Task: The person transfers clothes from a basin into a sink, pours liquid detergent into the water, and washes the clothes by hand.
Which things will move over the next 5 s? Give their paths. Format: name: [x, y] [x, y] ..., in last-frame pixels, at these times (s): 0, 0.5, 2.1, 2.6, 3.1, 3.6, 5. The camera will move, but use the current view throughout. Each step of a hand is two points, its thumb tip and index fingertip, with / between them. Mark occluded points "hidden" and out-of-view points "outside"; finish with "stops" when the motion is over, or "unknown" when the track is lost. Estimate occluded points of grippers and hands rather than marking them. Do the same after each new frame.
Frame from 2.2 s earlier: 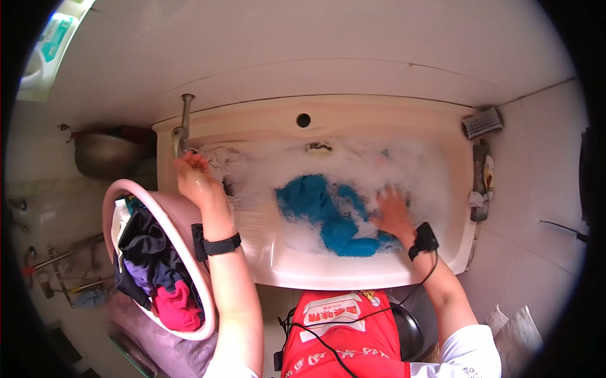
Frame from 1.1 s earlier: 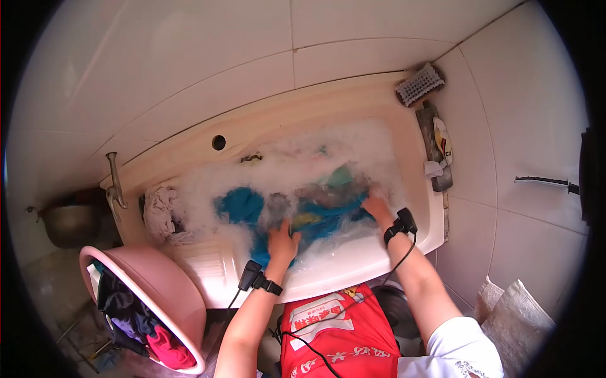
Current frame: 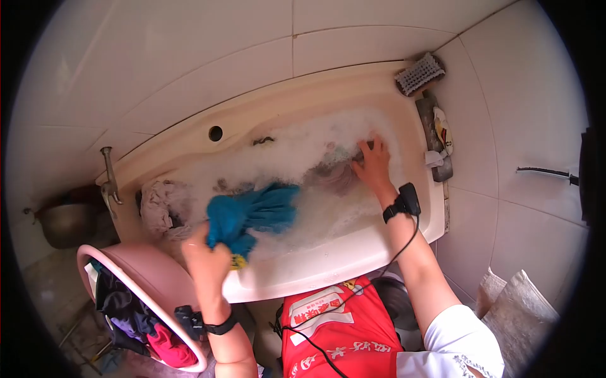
teal garment with yellow print: [244, 215] [202, 195] stops
pastel garment with black lettering: [336, 168] [329, 197] [332, 209] [322, 217] [312, 214] [316, 204] [309, 220]
left hand: [216, 243]/[218, 222] [292, 179]/[294, 162] [293, 227]/[294, 214] [305, 193]/[319, 192] [299, 209]/[299, 205] [283, 215]/[275, 213] [286, 200]/[297, 203]
right hand: [357, 160]/[362, 141] [347, 193]/[352, 179] [370, 197]/[371, 193] [323, 223]/[319, 205] [319, 192]/[324, 187] [331, 193]/[333, 185] [302, 212]/[300, 207]

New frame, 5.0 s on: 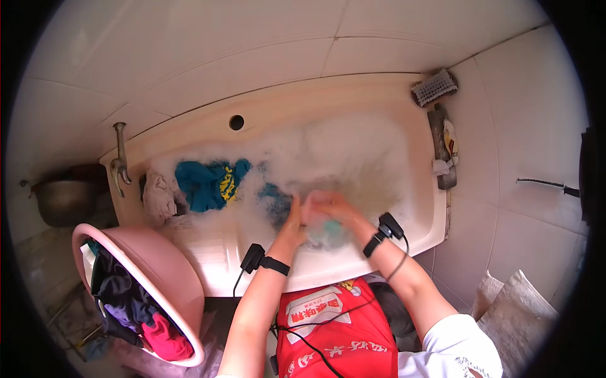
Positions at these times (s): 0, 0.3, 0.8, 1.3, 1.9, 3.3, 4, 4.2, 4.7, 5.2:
pastel garment with black lettering: [320, 217] [309, 231] [327, 198] [432, 214] [314, 189] [154, 280] [167, 180] [187, 208] stops
teal garment with yellow print: [94, 247] [94, 247] [94, 247] [94, 247] [94, 247] [94, 247] [94, 247] [94, 247] [100, 257] hidden
black garment: [112, 277] [112, 277] [112, 277] [112, 277] [112, 277] [112, 277] [112, 277] [112, 277] [125, 325] [130, 309]
left hand: [298, 196]/[307, 200] [300, 203]/[314, 202] [284, 222]/[280, 212] [289, 202]/[289, 186] [261, 210]/[248, 181] [177, 338]/[144, 308] [130, 330]/[102, 334] [126, 324]/[105, 326] [137, 349]/[121, 345] [126, 343]/[111, 337]
right hand: [314, 208]/[312, 204] [299, 216]/[303, 214] [368, 178]/[365, 175] unknown

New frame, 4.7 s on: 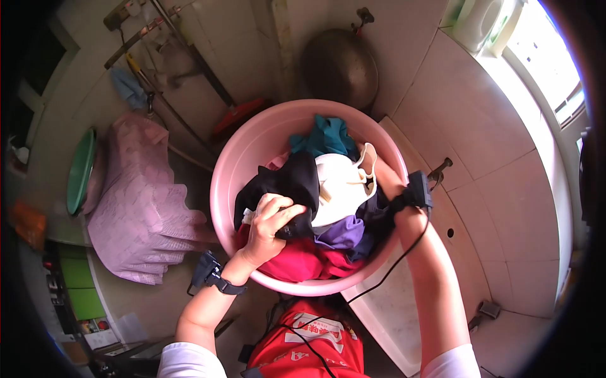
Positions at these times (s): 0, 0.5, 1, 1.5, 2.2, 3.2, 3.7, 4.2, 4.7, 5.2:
teal garment with yellow print: [327, 138] [440, 119] [519, 313] [454, 317] stops
cream bra: [341, 185] [341, 185] [341, 185] [341, 140] [413, 221] [459, 295] stops
pink garment with yellow patch: [278, 161] [278, 161] [278, 161] [278, 161] [278, 161] [278, 161] [406, 172] [317, 139] [326, 142] [477, 202]
black garment: [284, 189] [316, 198] [362, 188] [362, 188] hidden [351, 170] [468, 140] [451, 265] [405, 235] [480, 262]
left hand: [289, 224]/[301, 206] [269, 197]/[272, 174] [329, 156]/[328, 117] [321, 152]/[317, 138] [452, 314]/[471, 304] [350, 131]/[339, 138] [408, 29]/[404, 37] unknown
right hand: [351, 155]/[350, 153] [499, 159]/[490, 146] unknown

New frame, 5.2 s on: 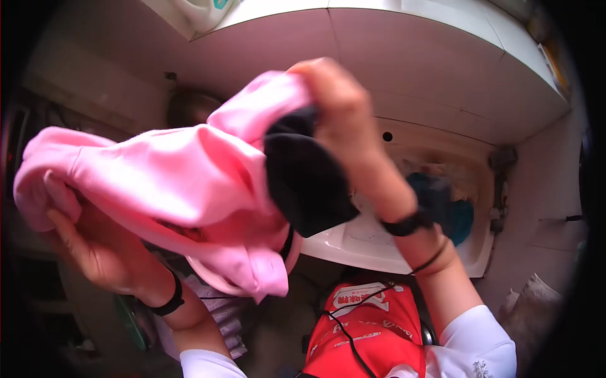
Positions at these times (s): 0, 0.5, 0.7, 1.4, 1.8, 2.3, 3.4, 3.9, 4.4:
teal garment with yellow print: [453, 213] [453, 213] [453, 213] [453, 213] [453, 213] [453, 213] [448, 166] [440, 175] [449, 184]
pink garment with yellow patch: [180, 184] [409, 140] [446, 160] [399, 184] [400, 178] [392, 188] [415, 185] [409, 184] [380, 192]
black garment: [303, 180] [274, 176] [264, 175] stops
left hand: [40, 222]/[44, 191] [227, 213]/[227, 176] [368, 195]/[365, 162] [382, 204]/[393, 184] [379, 181]/[383, 171] [376, 206]/[378, 197] [398, 196]/[403, 188] [398, 188]/[397, 180] [360, 169]/[356, 169]
right hand: [286, 123]/[283, 100] [526, 166]/[530, 152] [478, 191]/[479, 179] [411, 212]/[415, 189] [410, 197]/[407, 176] [420, 219]/[415, 204] [420, 234]/[421, 218] [427, 230]/[426, 221] [435, 237]/[436, 230]

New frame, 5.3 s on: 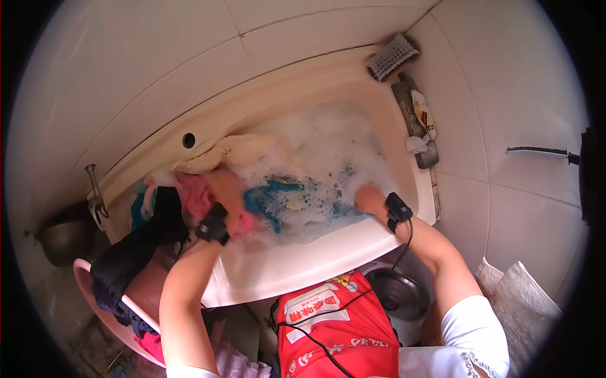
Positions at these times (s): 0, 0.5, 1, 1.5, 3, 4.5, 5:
teal garment with yellow print: [298, 200] [322, 195] [320, 201] [317, 201] [305, 222] [291, 190] [288, 195]
left hand: [246, 183]/[250, 172] [285, 173]/[283, 155] [275, 208]/[276, 196] [286, 210]/[279, 193] [255, 247]/[235, 233] [304, 208]/[291, 198] [298, 181]/[306, 181]
right hand: [360, 204]/[361, 199] [365, 198]/[367, 191] [354, 201]/[345, 186] [347, 196]/[342, 186] [360, 179]/[367, 172] [345, 185]/[339, 174] [298, 229]/[298, 218]

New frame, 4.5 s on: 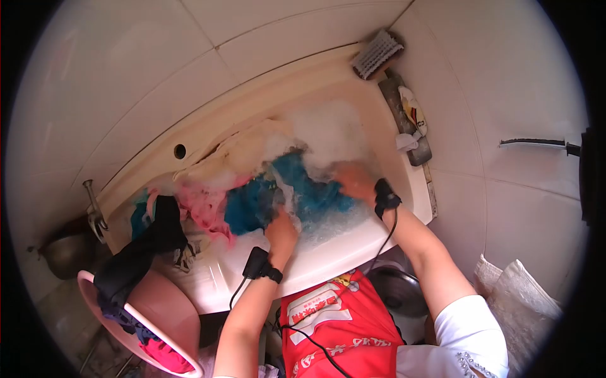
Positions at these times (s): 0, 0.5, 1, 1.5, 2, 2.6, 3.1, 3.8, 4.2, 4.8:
teal garment with yellow print: [284, 194] [279, 200] [285, 199] [279, 205] [288, 199] [280, 208] [285, 197] [283, 206] [288, 202] [282, 203]
left hand: [298, 212]/[284, 202] [289, 185]/[297, 184] [294, 199]/[299, 198] [293, 187]/[310, 186] [298, 199]/[305, 194] [299, 193]/[318, 194] [303, 200]/[306, 194] [299, 195]/[317, 196] [302, 200]/[304, 194] [289, 205]/[300, 204]
right hand: [338, 187]/[331, 175] [288, 233]/[288, 222] [331, 173]/[333, 162] [301, 208]/[299, 191] [314, 181]/[319, 175] [314, 189]/[316, 182] [314, 181]/[319, 177] [311, 194]/[312, 189] [306, 191]/[315, 187] [333, 177]/[340, 168]

